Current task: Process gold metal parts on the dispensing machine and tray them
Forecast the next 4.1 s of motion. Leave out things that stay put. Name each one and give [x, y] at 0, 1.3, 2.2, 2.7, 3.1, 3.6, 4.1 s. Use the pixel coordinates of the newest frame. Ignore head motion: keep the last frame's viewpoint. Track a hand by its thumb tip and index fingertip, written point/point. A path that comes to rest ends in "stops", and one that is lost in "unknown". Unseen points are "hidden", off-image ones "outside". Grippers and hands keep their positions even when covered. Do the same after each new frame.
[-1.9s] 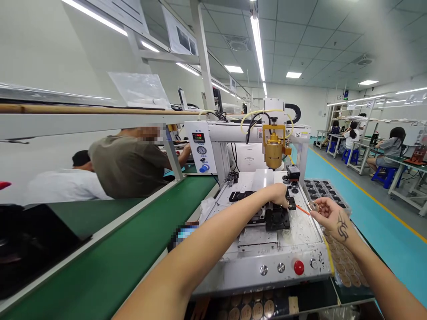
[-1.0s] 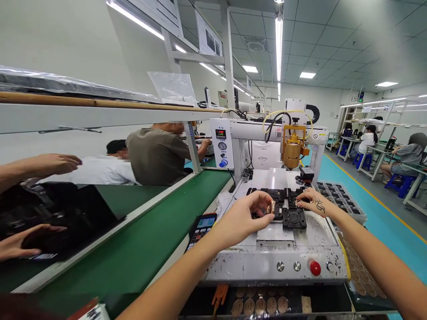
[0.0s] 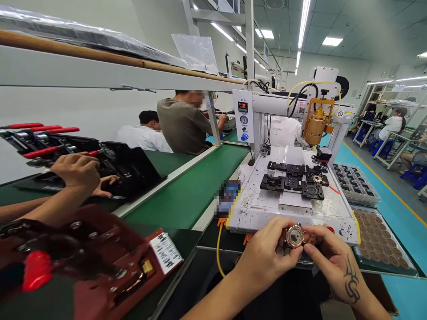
rose-gold watch case: [294, 236] [277, 259] [270, 259] [291, 266] [290, 274] [288, 277] [291, 270]
left hand: [294, 246]/[297, 231] [275, 269]/[279, 252] [270, 269]/[270, 253] [292, 280]/[296, 263] [290, 286]/[297, 270] [287, 293]/[293, 277] [291, 281]/[295, 267]
right hand: [305, 247]/[300, 230] [337, 204]/[334, 206] [347, 223]/[358, 221] [320, 264]/[316, 262] [298, 260]/[295, 253] [301, 264]/[294, 260] [315, 283]/[310, 286]

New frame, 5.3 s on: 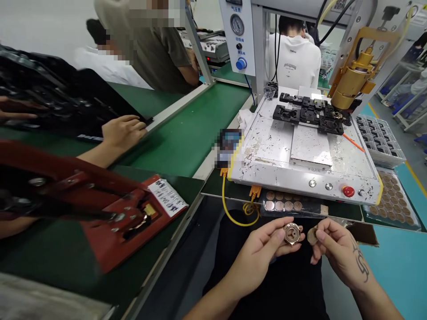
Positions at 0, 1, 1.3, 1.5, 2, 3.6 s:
rose-gold watch case: [292, 234] [294, 237] [294, 237] [295, 237] [296, 234] [192, 247]
round gold disc insert: [312, 236] [298, 238] [298, 237] [299, 237] [298, 233] [246, 194]
left hand: [287, 230]/[295, 219] [289, 233]/[298, 219] [289, 235]/[299, 220] [291, 235]/[301, 221] [293, 240]/[301, 222] outside
right hand: [316, 230]/[317, 237] [300, 234]/[305, 243] [301, 234]/[304, 243] [300, 234]/[305, 244] [300, 235]/[302, 236] [215, 240]/[205, 216]

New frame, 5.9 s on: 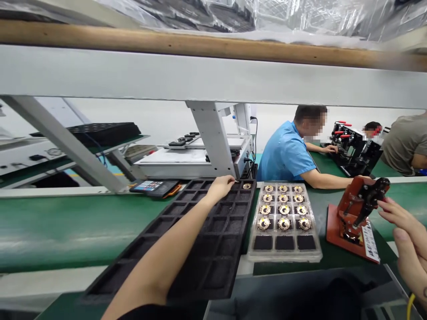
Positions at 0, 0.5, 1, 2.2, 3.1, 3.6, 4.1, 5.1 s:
rose-gold watch case: [305, 224] [305, 224] [349, 235] hidden hidden hidden hidden hidden
left hand: [240, 182]/[236, 184] [291, 210]/[287, 213] [340, 232]/[343, 238] unknown
right hand: [391, 235]/[378, 216] outside/[408, 295] outside unknown

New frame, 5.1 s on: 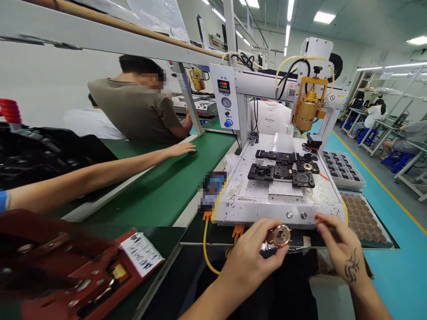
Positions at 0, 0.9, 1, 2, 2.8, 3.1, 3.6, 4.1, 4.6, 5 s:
rose-gold watch case: [281, 236] [275, 260] [274, 259] [275, 258] [275, 258] [275, 260] [274, 263] [275, 265] [277, 269] [278, 269]
round gold disc insert: hidden hidden hidden hidden [295, 256] [296, 261] [294, 268] [291, 268] [281, 272] [280, 271]
left hand: [280, 245]/[283, 230] [274, 274]/[281, 256] [273, 275]/[281, 256] [273, 272]/[279, 257] [284, 272]/[276, 247] [272, 257]/[277, 247] [268, 262]/[276, 247] [270, 264]/[278, 248] stops
right hand: [322, 226]/[319, 217] [284, 248]/[279, 243] [283, 249]/[278, 243] [293, 268]/[288, 270] [296, 253]/[298, 256] [298, 255]/[300, 261] [296, 260]/[301, 272] [294, 258]/[299, 270] [285, 264]/[290, 275] [286, 265]/[291, 275]

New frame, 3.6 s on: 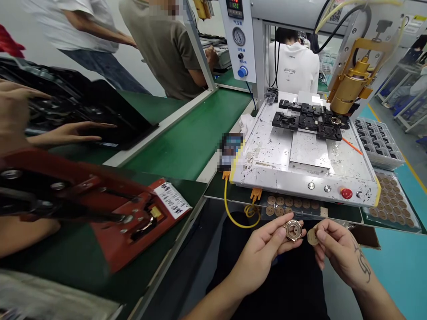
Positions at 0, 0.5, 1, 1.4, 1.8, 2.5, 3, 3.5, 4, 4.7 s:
rose-gold watch case: [293, 230] [295, 233] [296, 236] [297, 236] [298, 237] [298, 235] [294, 232] [280, 232] [261, 243] [164, 250]
round gold disc insert: [312, 236] [310, 236] [301, 237] [302, 238] [301, 238] [301, 237] [294, 230] [287, 224] [269, 214] [235, 196]
left hand: [288, 229]/[295, 214] [290, 232]/[297, 216] [292, 235]/[299, 218] [293, 234]/[301, 218] [293, 235]/[301, 218] [295, 236]/[304, 219] [291, 238]/[297, 215] [282, 236]/[282, 233] [267, 239]/[269, 241] unknown
right hand: [317, 231]/[319, 241] [315, 229]/[317, 239] [305, 233]/[308, 243] [306, 234]/[310, 243] [304, 234]/[307, 243] [303, 233]/[308, 243] [298, 234]/[295, 233] [284, 232]/[283, 230] [274, 249]/[259, 233] [201, 232]/[198, 209]

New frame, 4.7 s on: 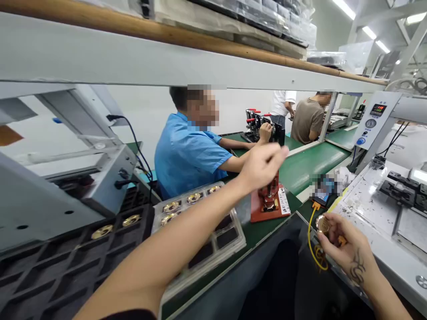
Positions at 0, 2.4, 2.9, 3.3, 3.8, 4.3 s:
rose-gold watch case: [323, 224] [38, 255] [44, 251] [44, 251] hidden hidden
rose-gold watch case: [199, 238] [199, 238] [199, 238] [220, 221] [367, 249] outside
round gold disc insert: [323, 224] hidden [44, 251] [44, 251] hidden hidden
left hand: [289, 147]/[276, 164] [77, 240]/[67, 242] [187, 231]/[177, 239] [219, 221]/[215, 227] [375, 253]/[374, 259] outside

